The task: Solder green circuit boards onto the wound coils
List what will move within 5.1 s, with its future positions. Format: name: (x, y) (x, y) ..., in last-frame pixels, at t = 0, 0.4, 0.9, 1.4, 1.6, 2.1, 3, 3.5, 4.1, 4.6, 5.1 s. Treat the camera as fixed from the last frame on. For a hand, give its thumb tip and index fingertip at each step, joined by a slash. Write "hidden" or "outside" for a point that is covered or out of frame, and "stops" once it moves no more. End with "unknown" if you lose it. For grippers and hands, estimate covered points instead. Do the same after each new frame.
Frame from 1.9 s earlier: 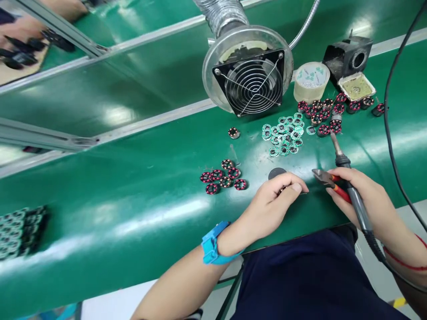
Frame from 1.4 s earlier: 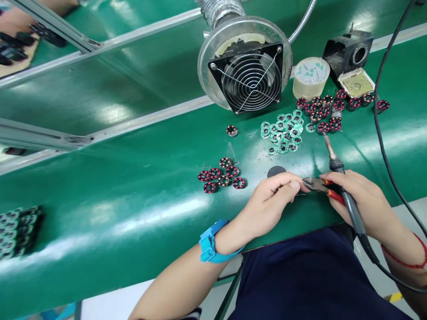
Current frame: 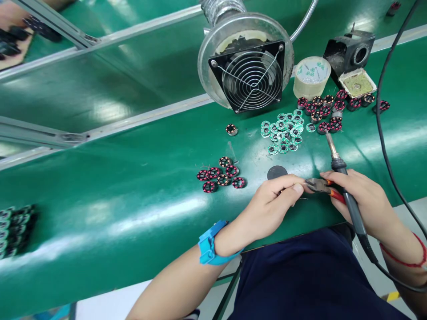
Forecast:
soldering iron: (348, 196) (348, 196) (351, 196) (351, 196) (347, 196) (346, 195) (351, 182) (347, 175) (355, 187) (332, 196) (366, 192)
red-handled cutting pliers: (326, 188) (326, 189) (328, 188) (330, 187) (325, 189) (324, 189) (331, 177) (327, 175) (340, 174) (315, 178) (348, 166)
wound coil: hidden hidden hidden (280, 186) (279, 185) (280, 187) (259, 193) (237, 174) stops
wound coil: (232, 130) (232, 130) (232, 130) (232, 130) (232, 130) (232, 130) (232, 130) (232, 130) (290, 179) (292, 195) (281, 190)
left hand: (304, 186)/(305, 206) (305, 186)/(307, 204) (304, 186)/(311, 198) (303, 187)/(303, 196) (303, 184)/(303, 194) (300, 184)/(301, 194) (258, 197)/(258, 190) (227, 140)/(233, 126) (302, 189)/(295, 169) (308, 202)/(301, 195) (301, 189)/(297, 196)
right hand: (331, 192)/(323, 180) (331, 194)/(322, 180) (333, 192)/(325, 182) (333, 193)/(327, 182) (330, 193)/(323, 181) (328, 193)/(323, 182) (334, 184)/(330, 170) (329, 183)/(327, 169) (322, 187)/(330, 165) (301, 192)/(304, 174) (327, 181)/(333, 164)

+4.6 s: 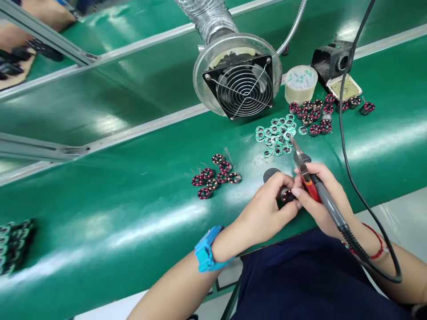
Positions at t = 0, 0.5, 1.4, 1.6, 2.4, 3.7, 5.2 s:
soldering iron: (323, 194) (355, 188) (339, 196) (339, 196) (340, 194) (338, 195) (305, 187)
red-handled cutting pliers: (307, 178) (338, 165) (319, 189) (320, 189) (319, 187) (317, 190) (346, 168)
wound coil: (286, 195) (275, 191) (272, 191) (272, 191) (273, 191) (272, 188) (266, 199)
left hand: (302, 201)/(295, 195) (294, 189)/(291, 196) (293, 187)/(296, 195) (292, 188)/(298, 195) (294, 189)/(302, 196) (293, 188)/(292, 193) (284, 200)/(272, 189)
right hand: (295, 192)/(296, 174) (319, 180)/(323, 163) (323, 194)/(316, 184) (324, 194)/(316, 185) (323, 192)/(316, 181) (322, 195)/(314, 184) (287, 204)/(283, 184)

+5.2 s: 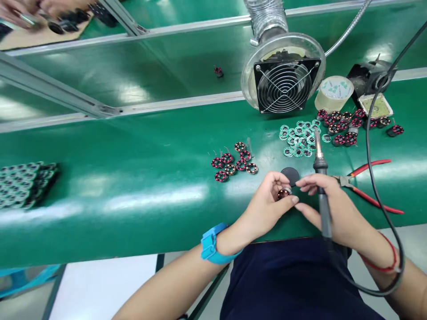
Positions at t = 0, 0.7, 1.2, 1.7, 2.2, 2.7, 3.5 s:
soldering iron: (323, 191) (301, 176) (330, 163) (320, 166) (319, 176) (306, 176) (310, 172)
wound coil: (283, 194) (288, 177) (289, 179) (289, 179) (287, 178) (280, 178) (286, 176)
round green circuit board: hidden hidden hidden (302, 160) (298, 178) (287, 179) (288, 177)
left hand: (300, 199)/(288, 186) (258, 170)/(254, 161) (290, 152)/(287, 149) (304, 163)/(293, 167) (286, 182)/(289, 176) (275, 180)/(282, 177) (280, 178)/(286, 181)
right hand: (300, 204)/(302, 183) (288, 182)/(285, 172) (315, 163)/(315, 149) (298, 172)/(299, 153) (298, 187)/(301, 162) (292, 186)/(284, 172) (291, 184)/(290, 162)

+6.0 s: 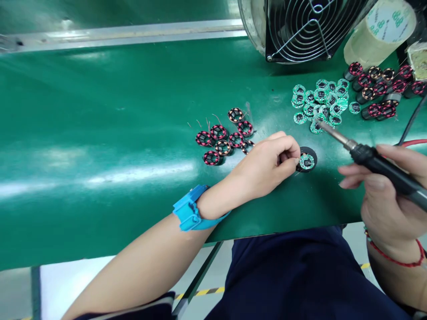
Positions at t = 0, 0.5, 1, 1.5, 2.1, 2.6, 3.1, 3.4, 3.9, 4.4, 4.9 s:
soldering iron: (380, 166) (329, 173) (332, 180) (373, 173) (370, 181) (370, 167) (324, 176) (320, 172) (331, 174) (351, 177) (376, 178)
left hand: (290, 160)/(296, 166) (293, 166)/(300, 164) (298, 161)/(298, 166) (289, 160)/(295, 166) (288, 159)/(295, 165) (288, 160)/(295, 165) (298, 169)/(293, 165) (287, 164)/(290, 170) (297, 162)/(299, 167) (290, 159)/(296, 167) (287, 159)/(293, 167)
right hand: (357, 179)/(380, 149) (309, 166)/(304, 141) (314, 174)/(301, 161) (349, 176)/(363, 146) (374, 181)/(352, 168) (340, 169)/(354, 133) (306, 168)/(298, 149) (299, 167)/(297, 145) (308, 174)/(302, 150) (322, 171)/(329, 145) (366, 183)/(355, 165)

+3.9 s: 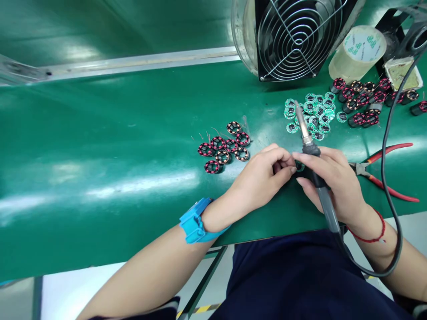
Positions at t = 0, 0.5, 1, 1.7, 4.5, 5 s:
soldering iron: (319, 178) (335, 180) (357, 180) hidden hidden hidden
left hand: (291, 168)/(292, 173) (284, 165)/(289, 173) (281, 166)/(286, 173) (281, 166)/(286, 173) (206, 22)/(199, 23) (169, 149)/(172, 137)
right hand: (300, 179)/(292, 157) (312, 176)/(313, 153) (348, 185)/(340, 170) unknown

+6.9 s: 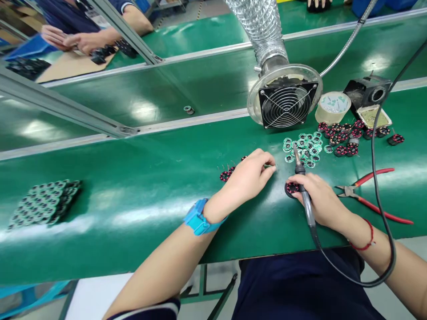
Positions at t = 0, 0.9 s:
soldering iron: (304, 191) (321, 178)
left hand: (273, 167)/(274, 169) (302, 177)/(297, 174)
right hand: (296, 193)/(290, 182) (299, 186)/(307, 163)

